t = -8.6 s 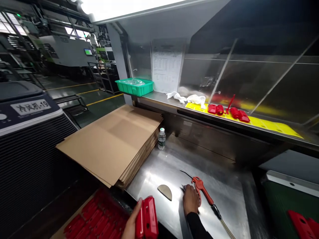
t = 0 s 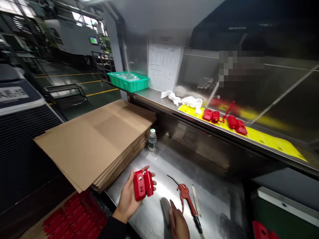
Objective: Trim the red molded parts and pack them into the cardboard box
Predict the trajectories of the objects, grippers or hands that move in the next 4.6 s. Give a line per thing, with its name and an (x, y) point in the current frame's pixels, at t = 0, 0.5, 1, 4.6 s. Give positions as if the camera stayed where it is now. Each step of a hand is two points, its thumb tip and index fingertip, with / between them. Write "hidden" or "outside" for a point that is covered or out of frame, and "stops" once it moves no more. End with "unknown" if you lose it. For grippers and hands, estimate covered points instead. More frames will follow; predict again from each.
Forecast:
red molded plastic housing: (143, 185) (153, 188) (148, 172) (143, 204)
orange-red air blow gun: (185, 195) (186, 195) (190, 208) (184, 223)
gray half-round sanding pad: (166, 210) (165, 200) stops
left hand: (138, 170)/(148, 165) (150, 176)/(156, 172) (137, 164)/(145, 159) (126, 204)/(137, 183)
right hand: (176, 209)/(174, 200) (187, 208)/(190, 205) (180, 200)/(180, 199) (157, 223)/(169, 198)

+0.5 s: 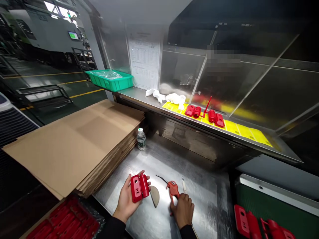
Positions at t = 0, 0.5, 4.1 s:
red molded plastic housing: (140, 187) (134, 172) (125, 205)
orange-red air blow gun: (174, 190) (176, 202) (169, 217)
left hand: (135, 176)/(143, 172) (122, 165)/(131, 160) (107, 207)/(120, 184)
right hand: (176, 202)/(179, 199) (167, 195)/(167, 194) (144, 221)/(157, 195)

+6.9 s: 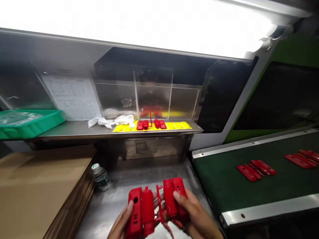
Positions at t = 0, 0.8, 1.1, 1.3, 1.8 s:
pair of red molded parts joined by a sprue: (158, 207) (142, 221) (145, 223) outside outside
left hand: (131, 204)/(141, 190) (82, 230)/(114, 213) (90, 237)/(116, 221) outside/(118, 208) outside
right hand: (176, 193)/(169, 188) (173, 198)/(161, 191) (176, 201)/(163, 189) (170, 204)/(161, 188) (165, 219)/(155, 198)

